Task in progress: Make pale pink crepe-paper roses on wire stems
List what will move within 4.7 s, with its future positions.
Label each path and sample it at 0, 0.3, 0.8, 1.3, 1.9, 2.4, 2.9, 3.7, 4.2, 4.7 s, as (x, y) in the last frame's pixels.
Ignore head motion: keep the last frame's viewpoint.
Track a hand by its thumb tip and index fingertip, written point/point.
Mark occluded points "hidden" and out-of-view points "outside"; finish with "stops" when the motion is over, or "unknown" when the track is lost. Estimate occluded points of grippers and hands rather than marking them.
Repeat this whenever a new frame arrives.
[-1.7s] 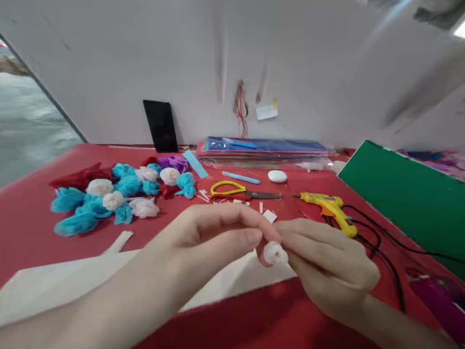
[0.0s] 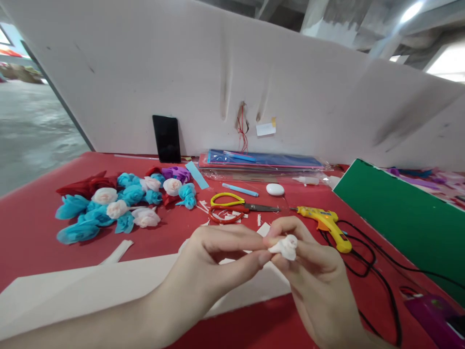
pale pink paper rose on wire stem: (287, 247) (287, 253) (287, 261) (288, 262) (267, 286) (255, 245) (248, 235) (247, 245) stops
left hand: (273, 255)/(293, 274) (270, 257)/(291, 274) (263, 252)/(280, 275) (264, 258)/(275, 288) (246, 222)/(260, 218) unknown
right hand: (265, 249)/(263, 260) (258, 255)/(258, 248) (251, 261)/(267, 249) (263, 266)/(263, 264) (269, 252)/(250, 273) (253, 235)/(245, 247) (250, 231)/(247, 233) (253, 237)/(244, 244) stops

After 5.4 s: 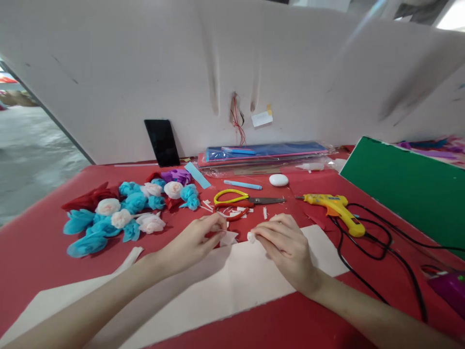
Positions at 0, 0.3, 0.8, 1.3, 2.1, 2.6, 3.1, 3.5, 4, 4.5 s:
pale pink paper rose on wire stem: (251, 237) (272, 221) (288, 252) (288, 245) (280, 247) (279, 254) (281, 254) (281, 262) (278, 259) (266, 233)
pale pink crepe-paper petal: (228, 238) (237, 227) (267, 226) (275, 225) (272, 235) (273, 238) (275, 239) (276, 245) (273, 243) (266, 222)
left hand: (232, 235)/(230, 228) (231, 216)/(227, 224) (270, 227)/(275, 233) (271, 233)/(292, 253) (265, 242)/(293, 264) (268, 250)/(307, 268) (271, 251)/(311, 258) (271, 251)/(305, 276) (266, 251)/(294, 279) (263, 233)/(276, 255)
right hand: (257, 229)/(247, 240) (257, 219)/(250, 230) (271, 242)/(253, 252) (273, 233)/(274, 238) (264, 231)/(273, 258) (259, 233)/(267, 262) (257, 238)/(270, 257) (254, 243)/(275, 230) (258, 247)/(270, 252) (262, 242)/(258, 251)

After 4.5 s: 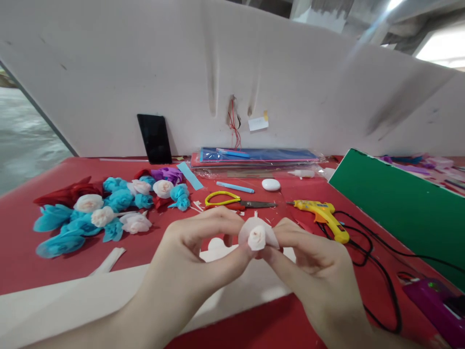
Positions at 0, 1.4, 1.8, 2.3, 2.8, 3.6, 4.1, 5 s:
pale pink paper rose on wire stem: (256, 238) (265, 237) (265, 244) (263, 246) (257, 239) (270, 262) (267, 254) (269, 258)
pale pink crepe-paper petal: (256, 226) (262, 228) (260, 236) (259, 238) (256, 244) (263, 253) (262, 248) (261, 258)
left hand: (253, 238)/(265, 260) (274, 249)/(279, 240) (281, 255)/(281, 275) (265, 253)/(269, 277) (258, 245)/(263, 255) (262, 252)/(288, 270) (259, 244)/(270, 257) (267, 255)/(253, 276)
right hand: (251, 246)/(248, 256) (251, 259)/(261, 266) (247, 271)/(263, 277) (239, 275)/(254, 284) (241, 267)/(248, 271) (239, 260)/(238, 275) (252, 251)/(243, 251) (247, 277)/(245, 278)

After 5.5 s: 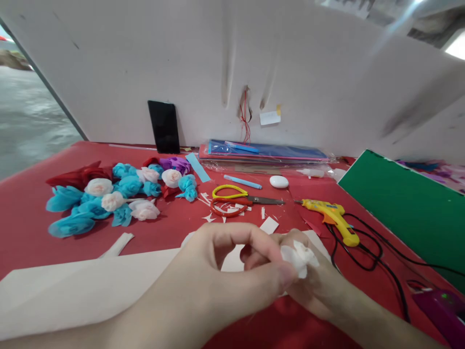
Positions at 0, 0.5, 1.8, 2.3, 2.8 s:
pale pink paper rose on wire stem: (302, 258) (296, 260) (299, 267) (299, 268) (291, 269)
pale pink crepe-paper petal: (293, 260) (293, 265) (297, 282) (296, 279) (287, 277)
left hand: (305, 268)/(277, 282) (269, 227)/(276, 243) (306, 252)/(284, 254) (248, 274)/(308, 292) unknown
right hand: (292, 249)/(281, 277) (278, 268)/(307, 313) (281, 258)/(270, 304) (277, 267)/(267, 299) (280, 295)/(269, 296)

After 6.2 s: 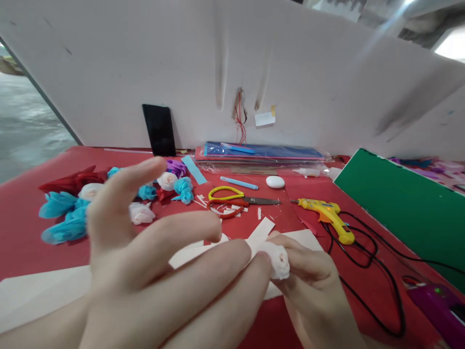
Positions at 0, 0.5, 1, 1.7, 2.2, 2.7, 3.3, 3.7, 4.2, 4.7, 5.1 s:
pale pink paper rose on wire stem: (278, 261) (280, 262) (286, 254) (280, 260) (281, 267) (282, 274) (303, 285) (299, 292) (300, 298) (296, 295) (280, 285)
pale pink crepe-paper petal: (269, 257) (270, 258) (276, 252) (275, 264) (274, 273) (274, 277) (287, 273) (284, 282) (287, 289) (284, 285) (283, 270)
right hand: (250, 265)/(251, 259) (258, 275)/(246, 274) (267, 264)/(260, 281) (264, 273)/(268, 289) (265, 280)/(264, 299) (258, 289)/(258, 316) (277, 273)/(265, 284) (258, 289)/(260, 301) (258, 297)/(263, 308) (270, 297)/(256, 301) (263, 287)/(252, 315)

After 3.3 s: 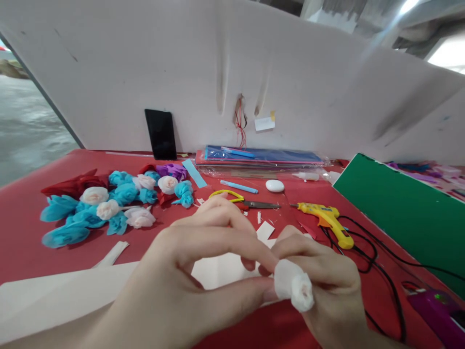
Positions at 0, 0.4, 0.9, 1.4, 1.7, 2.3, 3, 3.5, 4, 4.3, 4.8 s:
pale pink paper rose on wire stem: (299, 290) (296, 297) (297, 302) (293, 299) (278, 290) (261, 287) (249, 274) (248, 271) (248, 266) (247, 259) (246, 262)
pale pink crepe-paper petal: (285, 278) (282, 287) (284, 293) (281, 290) (281, 275) (270, 279) hidden hidden hidden hidden hidden
left hand: (297, 291)/(280, 269) (287, 268)/(306, 289) (278, 286)/(317, 303) (281, 296)/(322, 294) (279, 300)/(293, 301) (268, 272)/(268, 294) (251, 265)/(259, 291) (247, 271)/(263, 282) (240, 270)/(261, 279) (247, 263)/(265, 268) (246, 255)/(266, 266)
right hand: (274, 278)/(264, 288) (257, 293)/(259, 305) (256, 301)/(261, 311) (268, 301)/(255, 305) (261, 291)/(251, 318) (261, 281)/(267, 321) (261, 275)/(251, 310) (268, 275)/(250, 307) (265, 270)/(262, 318) (266, 267)/(252, 292) (263, 270)/(251, 293)

